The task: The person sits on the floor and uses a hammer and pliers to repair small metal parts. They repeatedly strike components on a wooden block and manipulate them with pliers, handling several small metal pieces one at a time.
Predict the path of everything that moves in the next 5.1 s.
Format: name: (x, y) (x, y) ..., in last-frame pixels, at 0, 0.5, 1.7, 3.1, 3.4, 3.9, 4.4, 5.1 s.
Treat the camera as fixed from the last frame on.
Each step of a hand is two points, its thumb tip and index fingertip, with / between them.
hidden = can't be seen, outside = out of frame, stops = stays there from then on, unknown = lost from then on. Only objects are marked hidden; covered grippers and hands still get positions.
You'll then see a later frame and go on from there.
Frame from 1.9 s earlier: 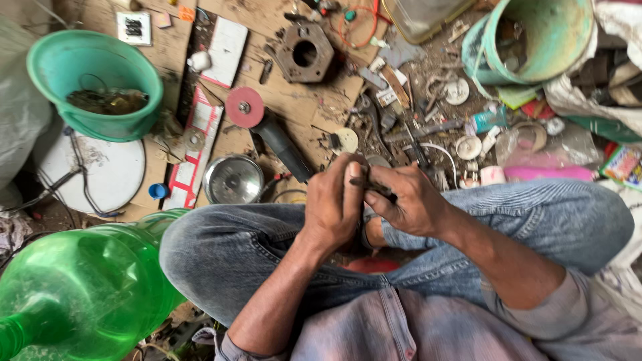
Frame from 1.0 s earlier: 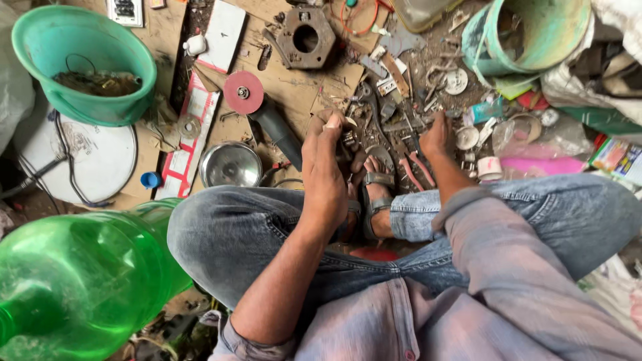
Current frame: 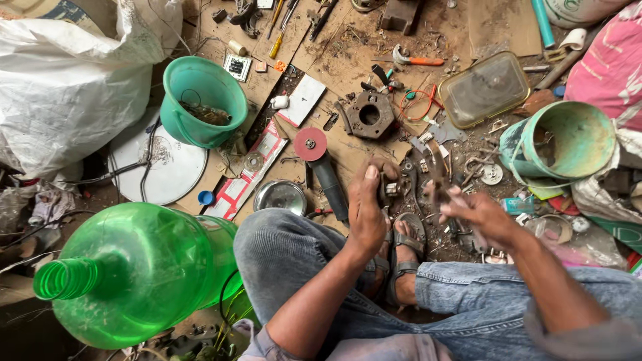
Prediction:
red-handled pliers: (446, 196) (417, 214) (408, 212) (404, 221) (424, 230) (425, 231) (428, 206) (429, 221)
grey metal valve body with holes: (387, 183) (386, 192) (371, 187) hidden (403, 187) (401, 182) (367, 159) (378, 128)
left hand: (370, 168)/(392, 174) (375, 184)/(378, 172) (358, 172)/(376, 175) (377, 175)/(377, 173) (423, 209)/(403, 164) (409, 199)/(396, 165) (385, 166)/(369, 147) (386, 136)/(374, 118)
right hand: (443, 212)/(441, 220) (411, 249)/(398, 221) (404, 242)/(409, 216) (401, 257)/(398, 240) (430, 267)/(416, 250) (427, 262)/(397, 232) (429, 231)/(426, 212) (425, 184)/(433, 183)

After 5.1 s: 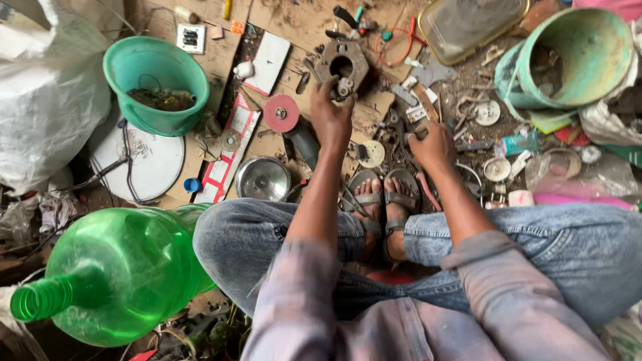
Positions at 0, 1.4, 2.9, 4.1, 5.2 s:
grey metal valve body with holes: (344, 87) (346, 59) (293, 80) (267, 69) (231, 81)
rusty hexagonal block with hole: (342, 66) (342, 66) (341, 68) (365, 90) (365, 90)
left hand: (354, 95)/(337, 77) (345, 63)/(338, 55) (295, 76)/(290, 74) (271, 73)/(260, 69) (229, 99)/(218, 74)
right hand: (411, 138)/(419, 134) (404, 141)/(407, 133) (347, 100)/(352, 54) (352, 140)/(365, 131) (364, 134)/(362, 132)

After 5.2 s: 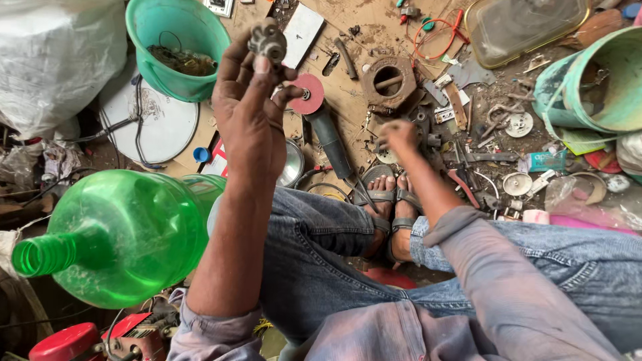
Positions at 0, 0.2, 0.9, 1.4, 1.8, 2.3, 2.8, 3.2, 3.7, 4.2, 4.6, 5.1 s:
grey metal valve body with holes: (267, 43) (274, 34) (309, 95) (426, 171) (427, 176) (423, 178) (419, 175) (417, 174) stops
small brass valve fitting: (379, 112) (375, 118) (382, 99) (482, 151) (483, 165) (475, 169) (476, 167) (471, 169) (469, 173) (466, 175) (463, 172) (459, 177)
left hand: (262, 63)/(253, 33) (265, 54)/(258, 23) (283, 81)/(304, 84) (467, 177)/(458, 156) (463, 184)/(461, 172) (456, 181)/(457, 172) (456, 184)/(456, 167) (454, 184)/(460, 162) (457, 187)/(460, 170) (453, 183)/(458, 168) (448, 176)/(452, 165) (451, 181)/(451, 175)
right hand: (384, 127)/(382, 125) (366, 122)/(367, 118) (385, 105)/(373, 84) (486, 163)/(488, 133) (479, 182)/(485, 162) (476, 186)/(476, 161) (480, 187)/(478, 162) (480, 186)/(476, 163) (475, 192)/(470, 169) (470, 194)/(468, 166) (471, 195)/(475, 164) (467, 198)/(472, 171)

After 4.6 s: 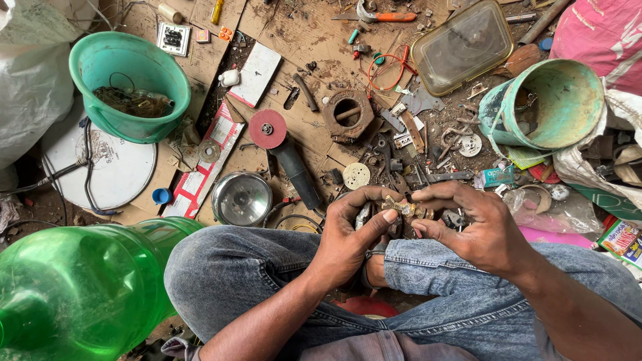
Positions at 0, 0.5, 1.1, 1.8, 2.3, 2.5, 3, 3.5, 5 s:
grey metal valve body with holes: (364, 215) (364, 217) (365, 217) (363, 218) (363, 216) (362, 216) (374, 208) (366, 208) (399, 226)
small brass valve fitting: (409, 209) (406, 213) (405, 214) (405, 213) (404, 204) (404, 205) (409, 174) (396, 162) hidden
left hand: (394, 214)/(398, 202) (399, 218)/(399, 211) (398, 219)/(395, 217) (397, 220)/(395, 215) (399, 222)/(400, 205) (397, 219)/(399, 207) (380, 197)/(381, 187) (346, 175)/(379, 184) (382, 204)/(411, 186)
right hand: (420, 229)/(420, 198) (417, 231)/(418, 205) (418, 231)/(420, 210) (427, 228)/(422, 204) (419, 216)/(417, 209) (417, 214)/(414, 204) (414, 180)/(414, 175) (401, 167)/(403, 164) (405, 250)/(405, 223)

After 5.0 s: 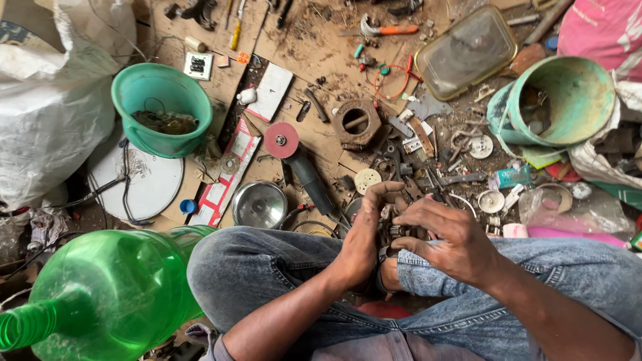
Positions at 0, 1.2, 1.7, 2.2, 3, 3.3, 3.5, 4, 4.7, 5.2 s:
grey metal valve body with holes: (389, 226) hidden hidden (408, 217) (405, 207) (405, 204) (402, 202) (362, 136) (362, 123) (361, 127)
left hand: (370, 203)/(400, 188) (404, 213)/(402, 218) (403, 227)/(402, 221) (400, 223)/(404, 206) (387, 203)/(398, 204) (387, 204)/(393, 192) (412, 231)/(397, 194) (369, 146)/(359, 130) (368, 137)/(352, 118) (364, 141)/(357, 117)
right hand: (398, 248)/(396, 223) (405, 251)/(406, 236) (400, 254)/(406, 241) (422, 210)/(410, 213) (414, 227)/(406, 201) (413, 223)/(407, 200) (414, 222)/(408, 203) (510, 188)/(519, 157) (501, 191)/(508, 156) (514, 187)/(521, 158)

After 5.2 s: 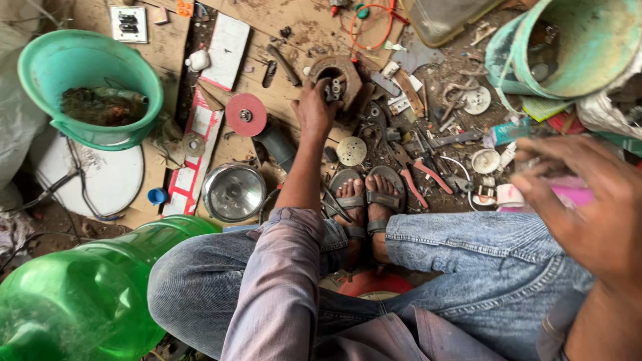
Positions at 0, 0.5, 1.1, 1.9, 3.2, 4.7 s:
dark-handled screwdriver: (431, 153) (431, 153) (431, 153) (408, 102) (329, 70) hidden
left hand: (340, 106)/(328, 78) (341, 112)/(322, 81) (336, 112)/(315, 84) (336, 115)/(318, 91) (330, 110)/(314, 90) (331, 92)/(325, 74)
right hand: (517, 175)/(526, 138) (445, 134)/(447, 125) (436, 159)/(439, 153) (413, 96)/(408, 96) (325, 75)/(331, 68) (514, 89)/(514, 21)

